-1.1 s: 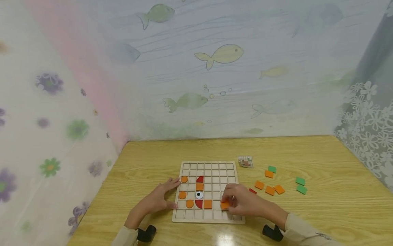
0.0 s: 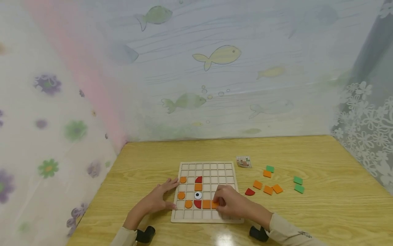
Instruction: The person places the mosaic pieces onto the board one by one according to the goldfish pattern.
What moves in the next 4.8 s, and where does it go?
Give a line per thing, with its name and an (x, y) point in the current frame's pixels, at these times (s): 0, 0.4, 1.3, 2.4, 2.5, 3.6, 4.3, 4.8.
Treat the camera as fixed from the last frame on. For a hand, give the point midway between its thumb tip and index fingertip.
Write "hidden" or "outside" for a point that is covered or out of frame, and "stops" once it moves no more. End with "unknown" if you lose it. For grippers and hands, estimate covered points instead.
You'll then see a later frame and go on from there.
orange square tile: (277, 189) (277, 189) hidden (277, 190) (277, 191) (258, 189) (231, 192) (217, 193)
right hand: (213, 206) (217, 206) (255, 190) (273, 190) (274, 191) (255, 190) (229, 192) (215, 195)

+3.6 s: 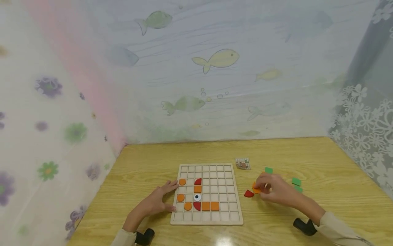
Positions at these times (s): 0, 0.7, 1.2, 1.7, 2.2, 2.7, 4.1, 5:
orange square tile: (257, 191) (230, 193) (216, 195) (208, 197) stops
right hand: (255, 192) (228, 194) (215, 196) (207, 198) (204, 198) (209, 197) (256, 189) (262, 193)

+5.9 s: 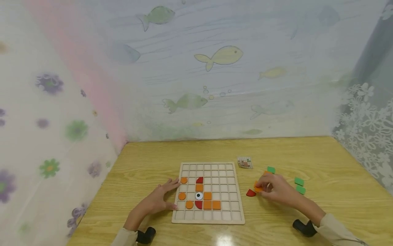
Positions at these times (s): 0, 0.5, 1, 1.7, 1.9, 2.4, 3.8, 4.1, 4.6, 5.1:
orange square tile: (259, 189) (244, 191) (232, 194) (219, 195) stops
right hand: (255, 190) (240, 192) (228, 195) (216, 196) (214, 197) (213, 197) (251, 189) (257, 189) stops

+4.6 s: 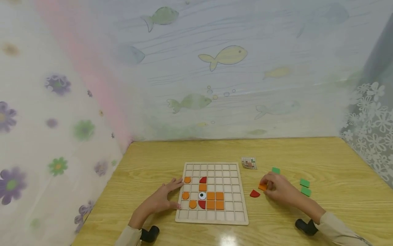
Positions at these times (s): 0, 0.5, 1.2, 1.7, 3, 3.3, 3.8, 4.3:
orange square tile: (263, 187) (263, 187) (248, 183) (233, 183) (210, 188) stops
right hand: (260, 188) (261, 187) (247, 184) (232, 184) (209, 188) (210, 188) (221, 184) (241, 182)

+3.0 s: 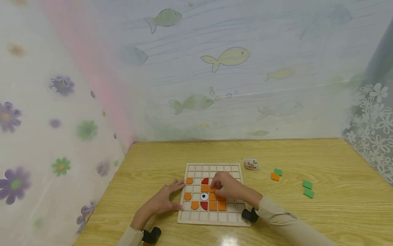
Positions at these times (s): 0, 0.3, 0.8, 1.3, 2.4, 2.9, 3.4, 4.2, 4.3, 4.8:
orange square tile: (275, 177) (275, 177) (275, 177) (275, 177) (275, 177) (276, 178) (275, 178) (259, 181) (255, 182) (239, 184)
right hand: (211, 189) (212, 189) (223, 185) (243, 183) (269, 180) (273, 180) (272, 179) (257, 182) (254, 183) (236, 185)

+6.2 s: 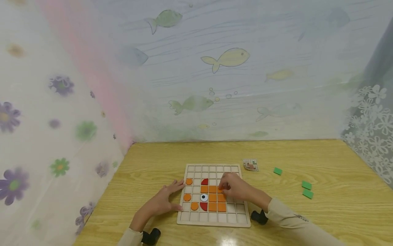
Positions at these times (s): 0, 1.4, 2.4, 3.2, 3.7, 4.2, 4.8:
red quarter-circle tile: (256, 196) (256, 196) (254, 196) (252, 195) (245, 199) (236, 202) (231, 206)
right hand: (219, 190) (249, 192) (252, 196) (249, 196) (242, 200) (235, 203) (229, 206)

